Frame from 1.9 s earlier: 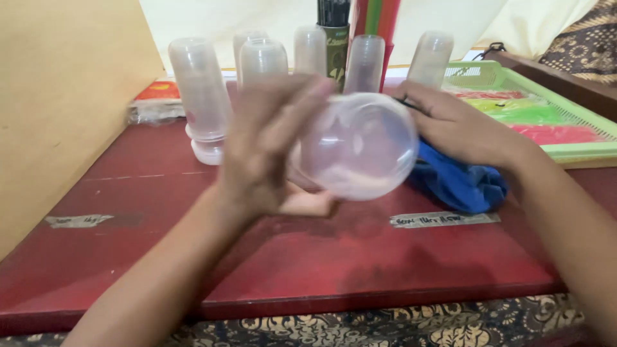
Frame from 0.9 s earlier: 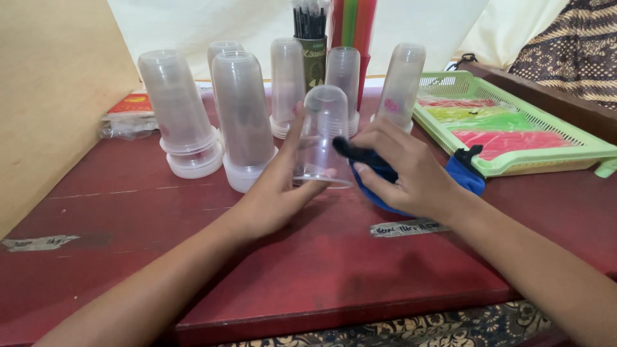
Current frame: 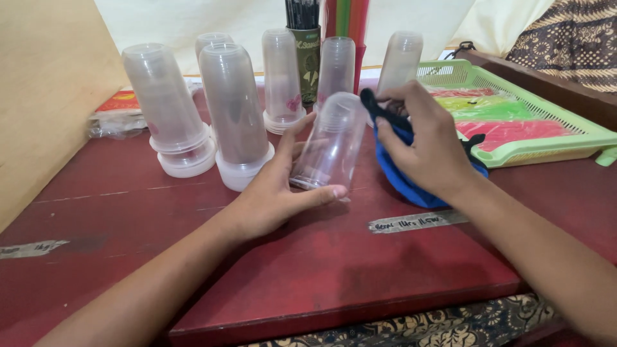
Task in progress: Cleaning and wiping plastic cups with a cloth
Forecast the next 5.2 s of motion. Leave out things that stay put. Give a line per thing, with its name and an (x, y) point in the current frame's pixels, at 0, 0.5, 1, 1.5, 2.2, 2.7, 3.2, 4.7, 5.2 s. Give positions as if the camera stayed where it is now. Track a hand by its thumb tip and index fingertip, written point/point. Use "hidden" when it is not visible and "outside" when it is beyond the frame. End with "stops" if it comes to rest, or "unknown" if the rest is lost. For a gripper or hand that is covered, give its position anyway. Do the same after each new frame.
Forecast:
clear plastic cup with pink sticker: (331, 147) (328, 151) (359, 188) (338, 164) (344, 165) (356, 181) (342, 155) (334, 144) (342, 146)
blue cloth with black trim: (410, 166) (427, 179) (424, 182) (417, 180) (413, 180) (422, 185) (427, 190) (398, 178) (411, 147)
left hand: (341, 195)/(316, 113) (338, 195)/(320, 127) (339, 222)/(346, 158) (323, 200)/(338, 140) (334, 212)/(346, 146) (343, 225)/(349, 155) (332, 204)/(330, 136) (342, 198)/(319, 125) (337, 204)/(322, 118)
right hand: (381, 122)/(378, 104) (341, 184)/(334, 173) (365, 142)/(365, 129) (356, 151)/(351, 132) (373, 144)/(368, 131) (368, 145)/(362, 131) (361, 162)/(347, 151) (365, 144)/(346, 132) (417, 94)/(415, 98)

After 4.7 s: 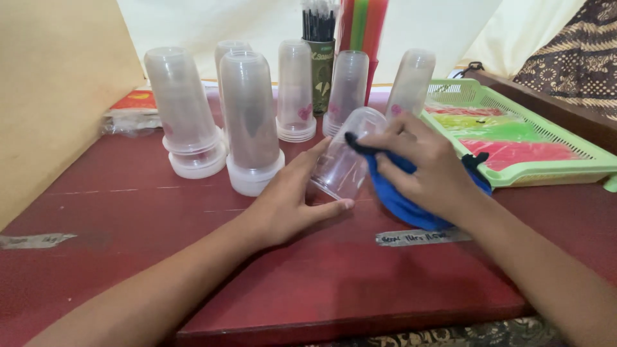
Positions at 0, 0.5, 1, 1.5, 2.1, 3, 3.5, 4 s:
clear plastic cup with pink sticker: (347, 154) (356, 157) (357, 159) (354, 161) (346, 133) (344, 143) (341, 182) (340, 158)
blue cloth with black trim: (410, 191) (423, 162) (422, 161) (427, 156) (454, 141) (413, 204) (409, 204) (405, 195)
left hand: (353, 208)/(332, 135) (348, 213)/(338, 128) (349, 211)/(349, 152) (355, 215)/(333, 140) (342, 192)/(322, 144) (350, 197)/(319, 142) (350, 224)/(340, 152) (349, 199)/(322, 120)
right hand: (378, 156)/(360, 143) (432, 110)/(429, 114) (390, 136)/(409, 105) (426, 114)/(432, 105) (480, 97)/(489, 86) (364, 191)/(344, 183) (362, 183)/(342, 173) (392, 155)/(379, 148)

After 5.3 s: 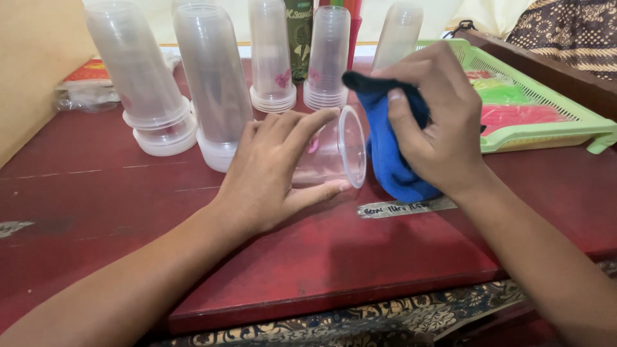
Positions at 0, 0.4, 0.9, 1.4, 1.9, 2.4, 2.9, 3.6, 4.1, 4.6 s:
clear plastic cup with pink sticker: (323, 147) (330, 153) (320, 148) (333, 120) (332, 115) (332, 105) (337, 105) (335, 128) (322, 115) (319, 126)
blue cloth with black trim: (397, 149) (398, 163) (391, 167) (395, 167) (400, 146) (396, 167) (399, 150) (398, 167) (390, 166) (388, 141)
left hand: (344, 185)/(334, 113) (332, 183)/(319, 118) (325, 178)/(310, 112) (324, 172)/(304, 110) (323, 166)/(309, 87) (325, 168)/(311, 97) (330, 168)/(316, 89) (337, 180)/(323, 111) (327, 159)/(309, 92) (333, 167)/(307, 97)
right hand: (395, 84)/(379, 74) (364, 123)/(346, 115) (355, 143)/(344, 127) (334, 172)/(304, 159) (385, 97)/(371, 78) (339, 168)/(304, 160) (375, 103)/(357, 81) (353, 139)/(322, 123) (359, 141)/(333, 122) (371, 99)/(382, 51)

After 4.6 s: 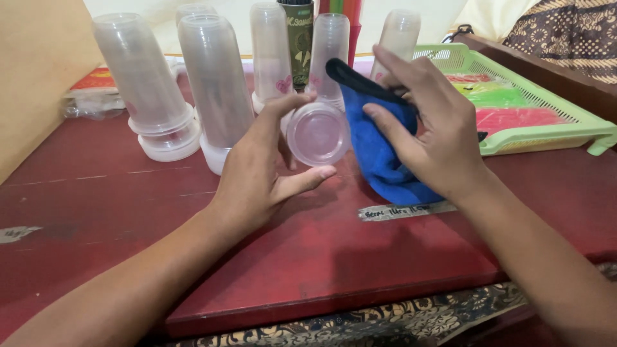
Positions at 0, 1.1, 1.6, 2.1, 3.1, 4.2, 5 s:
clear plastic cup with pink sticker: (317, 131) (310, 137) (310, 111) (300, 112) (310, 115) (333, 139) (340, 157)
blue cloth with black trim: (386, 145) (375, 160) (395, 143) (404, 118) (388, 153) (411, 135) (372, 160)
left hand: (332, 171)/(305, 103) (321, 170)/(293, 78) (318, 148)/(286, 81) (314, 149)/(262, 68) (316, 152)/(273, 88) (325, 179)/(303, 140) (313, 185)/(325, 125)
right hand: (368, 104)/(378, 58) (359, 135)/(324, 118) (393, 93)/(387, 54) (423, 60)/(438, 41) (388, 134)/(363, 98) (400, 89)/(404, 90) (358, 147)/(371, 118)

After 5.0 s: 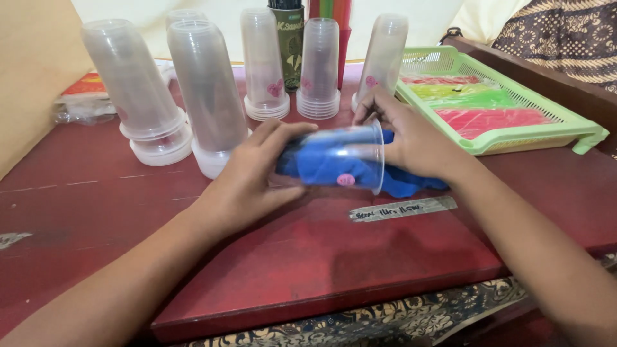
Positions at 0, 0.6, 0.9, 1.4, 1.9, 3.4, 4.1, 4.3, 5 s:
clear plastic cup with pink sticker: (330, 159) (316, 127) (328, 140) (304, 109) (319, 129) (341, 155) (352, 142) (350, 144) (325, 131)
blue cloth with black trim: (362, 162) (347, 129) (343, 145) (334, 113) (327, 134) (328, 159) (336, 149) (332, 152) (319, 139)
left hand: (304, 186)/(314, 127) (299, 170)/(290, 108) (292, 175)/(301, 114) (289, 151)/(276, 90) (297, 170)/(293, 108) (315, 189)/(314, 125) (326, 184)/(329, 114) (330, 188)/(330, 116) (318, 167)/(308, 95)
right hand: (347, 149)/(360, 121) (381, 115)/(378, 93) (363, 136)/(348, 115) (387, 104)/(405, 70) (381, 131)/(360, 113) (337, 152)/(347, 104) (369, 143)/(368, 123) (359, 157)/(362, 130) (350, 139)/(350, 117)

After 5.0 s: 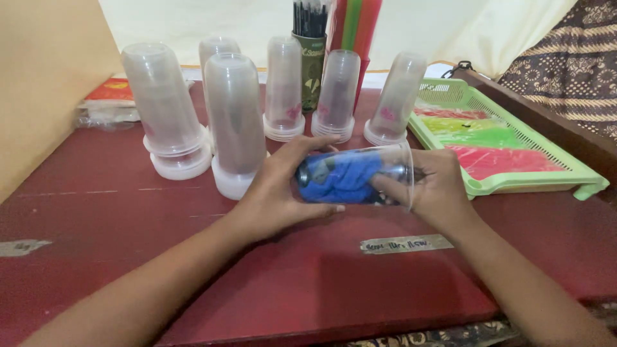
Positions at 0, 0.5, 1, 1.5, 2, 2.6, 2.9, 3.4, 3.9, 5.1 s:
clear plastic cup with pink sticker: (353, 177) (344, 189) (349, 186) (365, 185) (369, 161) (335, 137) (328, 134) (346, 129) (383, 117) (376, 100)
blue cloth with black trim: (342, 178) (334, 190) (335, 188) (348, 187) (374, 158) (398, 155) (380, 188) (384, 202) stops
left hand: (343, 210)/(340, 142) (316, 157)/(334, 175) (324, 165)/(331, 168) (350, 219)/(345, 156) (330, 164)/(347, 133) (307, 147)/(294, 124) (323, 155)/(274, 105) (337, 162)/(308, 104) (361, 232)/(364, 174) (350, 248)/(355, 224)
right hand: (372, 181)/(373, 160) (362, 209)/(365, 180) (355, 199)/(362, 182) (366, 187)/(372, 178) (420, 140)/(403, 139) (458, 135)/(447, 133) (404, 178)/(384, 176) (396, 165)/(448, 76) (366, 146)/(394, 101) (352, 119)/(412, 59)

